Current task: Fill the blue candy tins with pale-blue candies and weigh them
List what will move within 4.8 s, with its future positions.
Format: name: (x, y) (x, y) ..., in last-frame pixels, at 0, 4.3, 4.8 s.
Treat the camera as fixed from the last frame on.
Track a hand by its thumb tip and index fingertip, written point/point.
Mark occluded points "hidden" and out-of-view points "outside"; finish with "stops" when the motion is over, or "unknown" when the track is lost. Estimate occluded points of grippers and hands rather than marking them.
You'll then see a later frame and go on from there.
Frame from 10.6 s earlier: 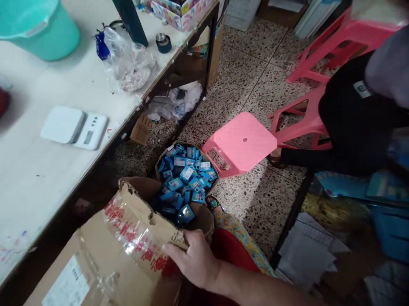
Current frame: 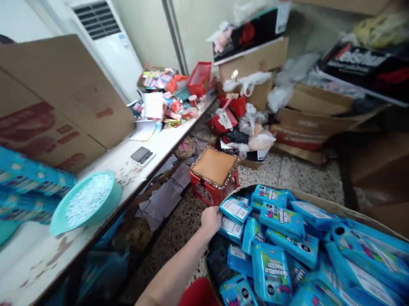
cardboard tray of blue tins: (307, 255) (99, 144) (100, 146)
small digital scale: (142, 156) (132, 140) (113, 133)

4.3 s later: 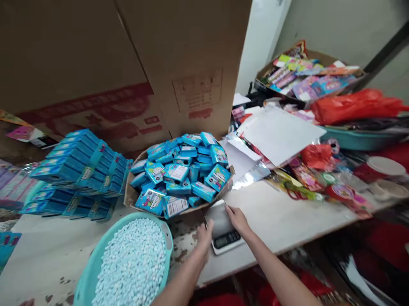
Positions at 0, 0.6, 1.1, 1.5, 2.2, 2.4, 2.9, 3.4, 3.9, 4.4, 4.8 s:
small digital scale: (224, 228) (206, 221) (206, 221) (206, 221) (206, 221) (206, 221) (221, 230) (224, 228) stops
blue candy tin: hidden hidden hidden hidden hidden hidden hidden hidden (173, 185) (154, 242) (126, 262)
handful of pale-blue candies: hidden hidden hidden hidden hidden hidden hidden (136, 245) (116, 265) (113, 262) (91, 267)
right hand: (225, 207)/(223, 214) (222, 158)/(223, 159) (222, 158)/(223, 162) (245, 172)/(243, 172) (186, 205)/(188, 193) (227, 215)/(233, 205) (242, 250)/(243, 244) (202, 196)/(199, 182) (172, 183)/(169, 176) (148, 245)/(157, 226) (124, 271)/(123, 258)

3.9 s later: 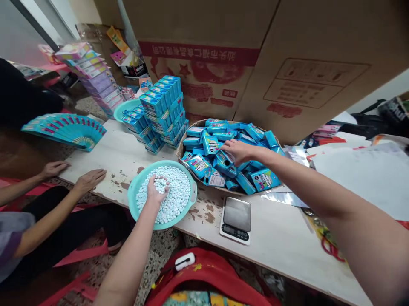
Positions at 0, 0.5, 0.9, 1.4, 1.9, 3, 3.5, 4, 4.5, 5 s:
blue candy tin: (224, 158) (198, 188) (170, 187) (168, 183) (167, 178) (177, 178) (179, 182) (167, 188) (170, 184) (169, 182)
handful of pale-blue candies: (160, 184) (160, 181) (155, 175) (155, 176) (154, 171) (152, 175) (162, 181) (155, 178) (157, 175) (157, 174)
left hand: (157, 175)/(162, 178) (160, 171)/(161, 175) (152, 162)/(156, 168) (154, 162)/(155, 166) (153, 157)/(154, 164) (158, 167)/(158, 170) (169, 178)/(166, 180) (152, 166)/(153, 171) (155, 161)/(156, 166) (155, 159)/(156, 166)
right hand: (225, 157)/(224, 150) (195, 187)/(202, 180) (168, 191)/(169, 183) (167, 189)/(168, 180) (164, 184)/(165, 177) (173, 185)/(178, 176) (176, 187)/(181, 179) (166, 193)/(167, 185) (167, 189)/(170, 180) (166, 187)/(169, 179)

